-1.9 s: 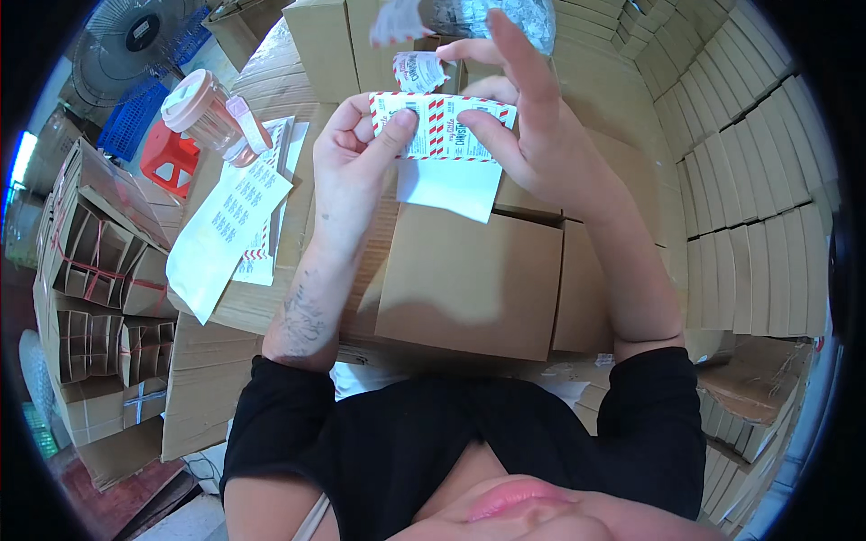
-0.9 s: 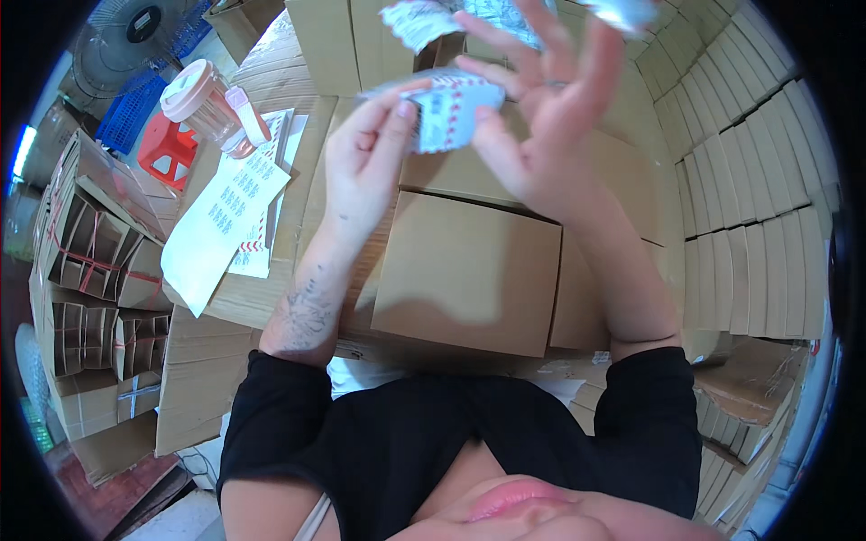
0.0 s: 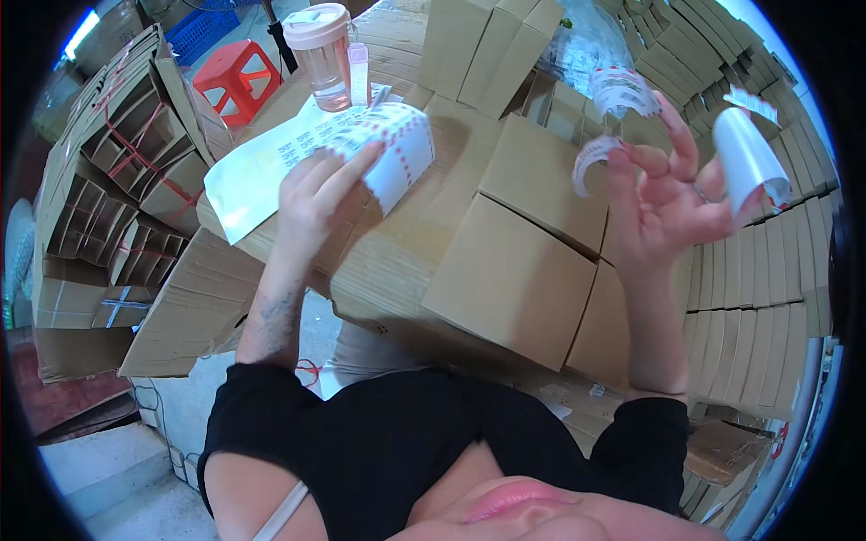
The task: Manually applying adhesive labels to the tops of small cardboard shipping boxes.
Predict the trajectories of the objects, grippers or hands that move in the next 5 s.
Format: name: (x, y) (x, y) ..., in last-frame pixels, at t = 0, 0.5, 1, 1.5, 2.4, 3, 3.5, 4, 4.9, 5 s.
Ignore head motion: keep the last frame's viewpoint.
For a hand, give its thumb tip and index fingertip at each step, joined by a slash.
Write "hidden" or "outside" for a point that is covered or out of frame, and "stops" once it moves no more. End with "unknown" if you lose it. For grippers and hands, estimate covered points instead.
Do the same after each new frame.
sheet of red-striped Christmas labels: (379, 149) (315, 127) (335, 123) (338, 134) stops
red-striped Christmas label: (590, 160) (621, 246) (608, 256) (569, 258) (515, 175) (513, 181) stops
red-striped Christmas label: (622, 89) (672, 178) (658, 176) (618, 176) (557, 145) (553, 149) (557, 152) (579, 152) (477, 274) (475, 278)
red-striped Christmas label: (748, 156) (756, 277) (725, 249) (675, 204) (623, 154) (614, 151) hidden hidden (584, 196) (580, 196)
red-striped Christmas label: (752, 104) (792, 224) (761, 212) (717, 206) (560, 111) hidden hidden hidden (555, 211) (549, 214)
left hand: (356, 176)/(379, 142) (316, 158)/(317, 142) (355, 130)/(347, 134) (473, 228)/(474, 171) (501, 175)/(516, 134) (492, 177)/(503, 133) (489, 178)/(503, 130) (483, 179)/(516, 142) (462, 268)/(479, 251) (458, 272)/(478, 250)
right hand: (620, 149)/(763, 168) (655, 233)/(768, 289) (637, 245)/(742, 265) (596, 248)/(690, 217) (538, 189)/(583, 131) (539, 193)/(590, 127) (537, 195)/(584, 129) (534, 196)/(579, 131) (512, 292)/(587, 223) (509, 295)/(580, 225)

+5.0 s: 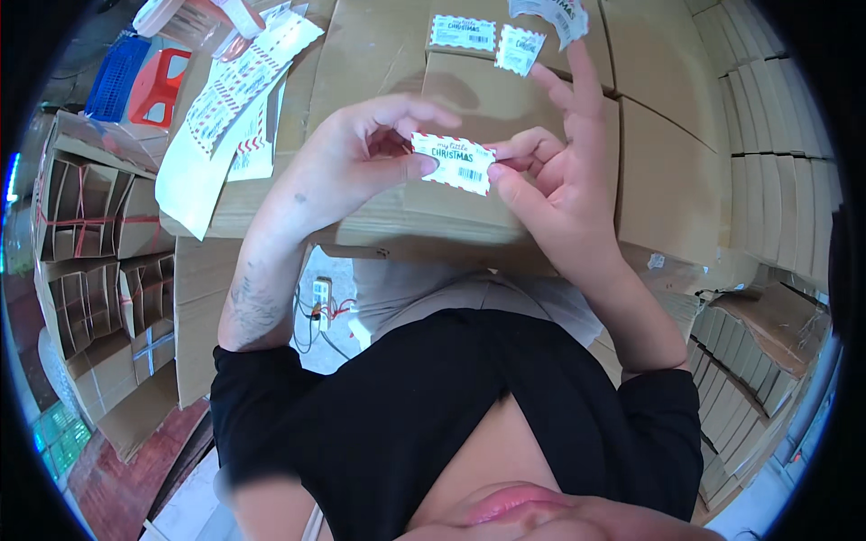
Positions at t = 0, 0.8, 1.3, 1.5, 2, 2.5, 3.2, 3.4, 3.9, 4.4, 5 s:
red-striped Christmas label: (453, 162) (448, 197) (448, 195) (448, 196) (449, 196) (453, 191) (449, 185) stops
red-striped Christmas label: (552, 14) (480, 42) (441, 65) (441, 69) (427, 94) (559, 48) (652, 221) (645, 228) (644, 226) (648, 219) (644, 225)
red-striped Christmas label: (520, 49) (509, 69) (506, 59) (509, 60) (505, 57) (525, 67) (716, 178) (708, 176) (703, 175) (719, 177) (643, 82)
left hand: (433, 162)/(449, 127) (421, 204)/(444, 131) (414, 205)/(448, 137) (413, 207)/(448, 141) (414, 213)/(447, 160) (469, 253)/(480, 191) (614, 213)/(617, 196) (607, 218)/(624, 190) (601, 218)/(628, 178) (602, 257)/(642, 222) (627, 78)/(620, 69)
right hand: (506, 170)/(568, 51) (498, 202)/(525, 83) (494, 199)/(497, 94) (495, 200)/(494, 98) (493, 198)/(478, 114) (511, 188)/(574, 80) (661, 236)/(710, 195) (653, 241)/(698, 192) (651, 239)/(692, 187) (663, 234)/(707, 178) (643, 106)/(649, 79)

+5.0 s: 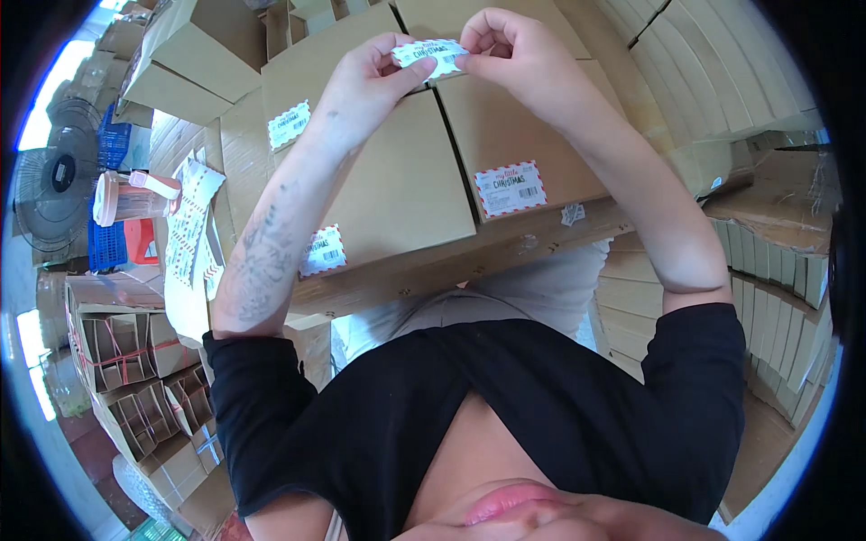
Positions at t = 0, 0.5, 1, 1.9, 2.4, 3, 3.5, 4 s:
red-striped Christmas label: (430, 58) (447, 58) (448, 56) (448, 57) (436, 52) (447, 62) stops
left hand: (432, 60)/(431, 54) (434, 65)/(423, 37) (437, 68)/(411, 21) (439, 74)/(424, 28) (486, 96)/(486, 55) (199, 293)/(233, 262) (190, 310)/(208, 278) (170, 296)/(179, 278)
right hand: (469, 71)/(461, 41) (472, 61)/(474, 16) (475, 64)/(476, 7) (476, 68)/(467, 5) (512, 47)/(509, 5) (279, 179)/(267, 170) (211, 271)/(212, 272) (175, 264)/(151, 226)

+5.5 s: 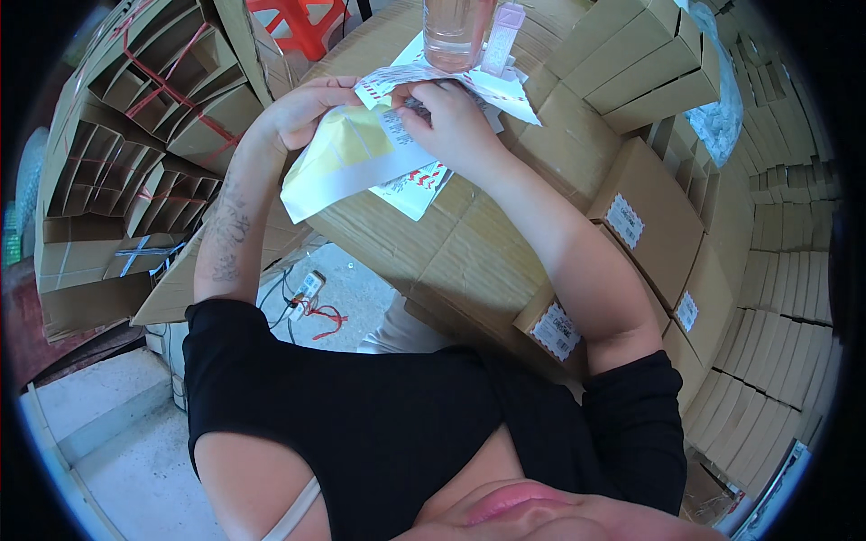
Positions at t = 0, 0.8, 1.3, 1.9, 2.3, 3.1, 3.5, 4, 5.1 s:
sheet of red-striped Christmas labels: (453, 85) (457, 85) (457, 72) (465, 76) (472, 82) (476, 85) stops
backing sheet of small white labels: (352, 157) (353, 151) (351, 144) (339, 144) stops
small white text label: hidden hidden hidden hidden (364, 64) (361, 67) (353, 56) (341, 72) (360, 53)
left hand: (360, 95)/(382, 90) (362, 98)/(383, 91) (342, 84)/(367, 90) (393, 146)/(410, 135) (364, 134)/(383, 130) (367, 135)/(393, 131) (375, 132)/(392, 133) (354, 135)/(384, 130) (358, 132)/(388, 119)
right hand: (402, 115)/(402, 102) (419, 124)/(406, 105) (411, 122)/(403, 83) (408, 122)/(401, 60) (402, 125)/(385, 64) (410, 114)/(369, 69) (410, 115)/(366, 60) (406, 118)/(351, 80) (413, 126)/(370, 55)

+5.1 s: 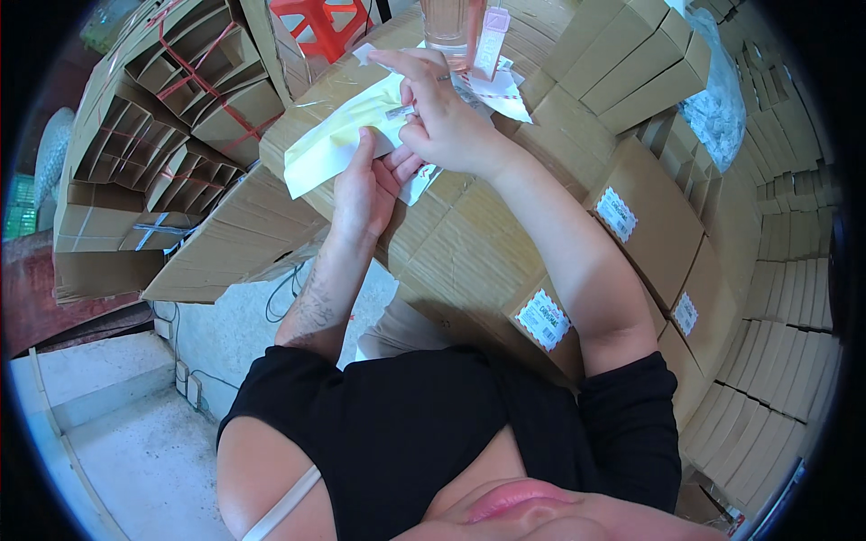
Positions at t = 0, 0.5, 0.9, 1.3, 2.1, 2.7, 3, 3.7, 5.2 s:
sheet of red-striped Christmas labels: (480, 89) (447, 102) stops
small white text label: (398, 114) (553, 175) (642, 230) stops
small white text label: hidden hidden (643, 253) (643, 257) (637, 258) (641, 261) (663, 262) (578, 341) (571, 344)
small white text label: hidden (519, 36) (668, 199) (667, 207) (660, 203) (664, 206) (694, 217) (616, 283) (621, 312)
small white text label: (364, 53) (554, 112) (656, 179) (657, 187) (648, 186) (652, 191) (637, 218) (588, 293) (625, 285)
left hand: (363, 125)/(392, 116) (372, 181)/(415, 178) (611, 153)/(621, 168) (601, 171)/(607, 174) (598, 176)/(604, 178) (601, 177)/(607, 179) (603, 179)/(608, 181) (598, 168)/(605, 170) (603, 171)/(608, 178)
right hand: (412, 120)/(371, 54) (514, 128)/(504, 26) (650, 226)/(662, 184) (645, 231)/(657, 191) (639, 229)/(649, 196) (644, 229)/(657, 197) (664, 234)/(691, 201) (594, 349)/(597, 299) (581, 354)/(631, 294)

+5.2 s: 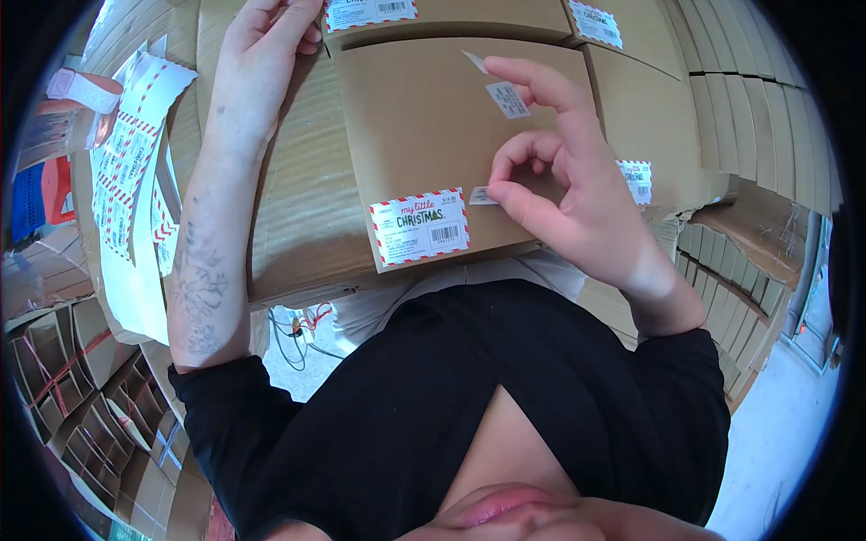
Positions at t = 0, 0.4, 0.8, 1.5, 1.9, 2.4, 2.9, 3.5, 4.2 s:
small white text label: (507, 99) (480, 98) (467, 100) (498, 90) (645, 122) (647, 163) (645, 167) (640, 168) (648, 169)
small white text label: (475, 61) (424, 68) (406, 82) (462, 52) (652, 83) (647, 122) (644, 125) (637, 121) (652, 72)
left hand: outside outside outside outside outside (285, 9)/outside (292, 3)/outside (292, 4)/outside (300, 2)/outside
right hand: (509, 192)/(495, 64) (512, 175)/(454, 80) (511, 167)/(440, 87) (494, 185)/(491, 70) (654, 130)/(661, 81) (653, 159)/(653, 122) (650, 164)/(650, 125) (647, 165)/(646, 124) (661, 74)/(653, 69)

